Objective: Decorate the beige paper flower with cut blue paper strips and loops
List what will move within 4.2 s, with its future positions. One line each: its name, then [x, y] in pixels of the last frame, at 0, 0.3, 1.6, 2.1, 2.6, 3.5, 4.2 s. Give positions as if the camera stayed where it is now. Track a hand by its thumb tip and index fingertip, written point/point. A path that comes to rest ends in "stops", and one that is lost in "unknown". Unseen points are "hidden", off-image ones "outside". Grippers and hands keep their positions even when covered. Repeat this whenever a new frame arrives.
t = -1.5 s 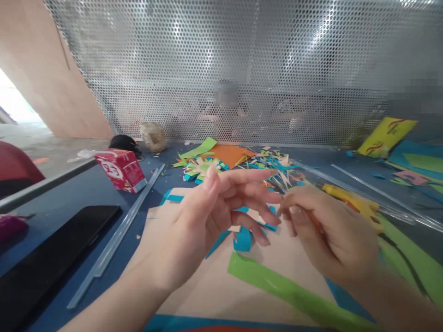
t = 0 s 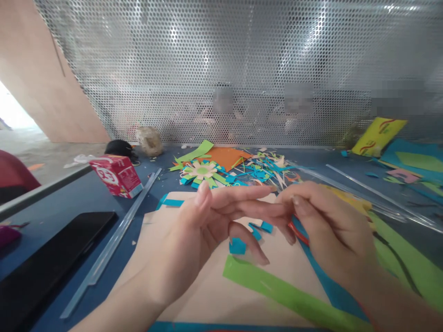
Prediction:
beige paper flower with blue center and strips: [248, 228] [248, 228] [248, 228] [248, 228] [248, 228] [198, 204] hidden
left hand: [212, 172]/[282, 192] [210, 170]/[283, 192] [203, 186]/[205, 191] [197, 188]/[197, 191] [182, 186]/[193, 178] [215, 189]/[209, 192] [218, 190]/[216, 177]

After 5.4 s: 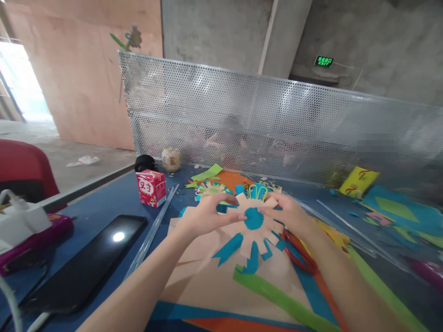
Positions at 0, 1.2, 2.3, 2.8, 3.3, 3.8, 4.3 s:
beige paper flower with blue center and strips: [253, 219] [244, 198] [249, 195] [242, 208] [235, 213] [236, 222] [239, 227]
scissors with red and yellow handles: [295, 247] [295, 247] [295, 247] [295, 245] [300, 229] [309, 205] [302, 204]
left hand: [242, 215]/[238, 207] [232, 196]/[227, 200] [237, 198]/[233, 200] [233, 195]/[231, 201] [230, 196]/[232, 199] [236, 201]/[239, 201] [240, 205]/[240, 213]
right hand: [260, 209]/[259, 205] [259, 203]/[254, 195] [263, 207]/[260, 206] [298, 247]/[300, 247] unknown

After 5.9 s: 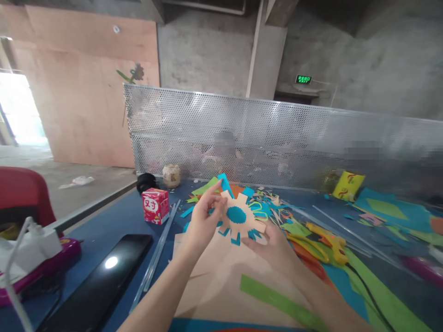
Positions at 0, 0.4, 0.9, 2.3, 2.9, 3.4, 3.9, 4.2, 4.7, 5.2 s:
beige paper flower with blue center and strips: [237, 215] [242, 221] [245, 223] [245, 225] [251, 222] [259, 240] [261, 260] [256, 237] [241, 206] [239, 204]
yellow hot glue gun: [331, 241] [331, 241] [331, 241] [331, 241] [331, 241] [331, 241] [331, 241] [331, 241] [321, 232] [321, 212]
left hand: [226, 200]/[222, 182] [234, 208]/[232, 192] [237, 213]/[230, 187] [237, 212]/[234, 193] [239, 218]/[238, 195] [240, 231]/[231, 214] [247, 247]/[247, 228] [244, 232]/[243, 222] [233, 208]/[228, 204] [230, 205]/[226, 202]
right hand: [245, 233]/[244, 223] [252, 226]/[250, 227] [256, 228]/[252, 227] [255, 229]/[253, 228] [262, 226]/[257, 223] [268, 233]/[265, 235] [264, 246]/[261, 249] [289, 219]/[279, 196] [312, 232]/[324, 238] [319, 223]/[326, 221]

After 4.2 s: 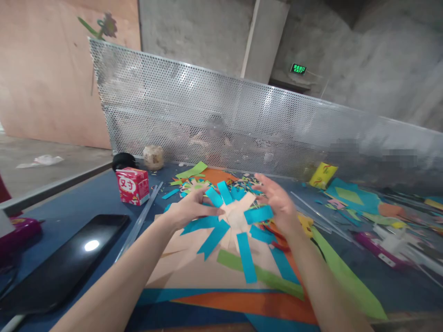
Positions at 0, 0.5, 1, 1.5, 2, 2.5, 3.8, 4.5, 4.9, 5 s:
beige paper flower with blue center and strips: [235, 217] [223, 187] [221, 186] [223, 187] [221, 187] [222, 186] [217, 185] [237, 211] [253, 195] [249, 198]
yellow hot glue gun: [305, 223] [294, 214] [297, 194] [281, 191] [279, 192] [283, 190] [293, 212] stops
left hand: [223, 212]/[224, 203] [215, 189]/[210, 186] [212, 186]/[209, 184] [214, 189]/[210, 185] [213, 188]/[210, 184] [214, 188]/[212, 185] [206, 186]/[206, 185] [226, 205]/[227, 205] [224, 204]/[219, 200] [213, 191]/[211, 187]
right hand: [266, 200]/[260, 178] [287, 214]/[296, 219] [293, 204]/[300, 203] [282, 209]/[291, 194] [283, 208]/[288, 194] [285, 207]/[291, 193] [275, 204]/[284, 200] [239, 207]/[238, 205] [255, 200]/[254, 199] [254, 200]/[253, 197]

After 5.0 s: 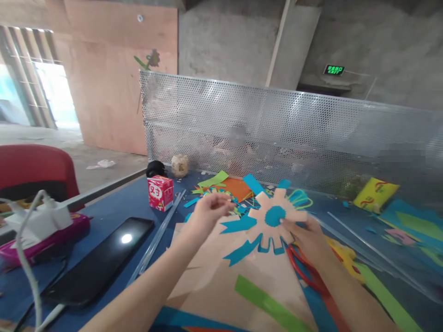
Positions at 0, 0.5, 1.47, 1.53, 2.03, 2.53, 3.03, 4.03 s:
beige paper flower with blue center and strips: [275, 217] [267, 223] [281, 235] [280, 235] [277, 232] [273, 223] [267, 228] [263, 225]
left hand: [234, 206]/[232, 200] [245, 215]/[243, 190] [257, 246]/[270, 233] [257, 244]/[268, 232] [256, 240]/[263, 212] [250, 221]/[249, 195] [244, 209]/[236, 178] [239, 202]/[236, 194]
right hand: [281, 220]/[279, 216] [274, 226]/[272, 223] [304, 238]/[292, 231] [304, 238]/[292, 231] [298, 236]/[288, 231] unknown

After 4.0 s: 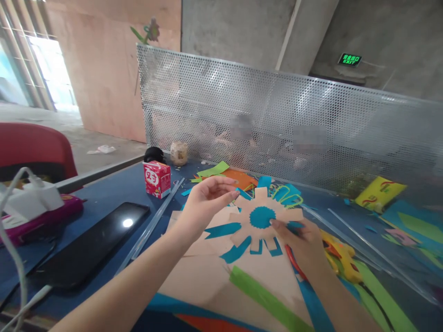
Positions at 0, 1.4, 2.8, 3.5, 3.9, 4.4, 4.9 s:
beige paper flower with blue center and strips: [262, 218] [281, 225] [287, 229] [266, 221] [257, 218] [256, 216] [267, 215]
left hand: [239, 191]/[235, 184] [248, 225]/[259, 215] [265, 247]/[287, 224] [246, 204]/[242, 184] [244, 196]/[236, 183] [234, 187]/[230, 183] [250, 219]/[254, 206]
right hand: [272, 220]/[270, 225] [299, 229]/[293, 226] [313, 238]/[298, 228] [276, 225]/[275, 227] [268, 223]/[265, 222] [263, 220]/[268, 224] [276, 220]/[275, 217]

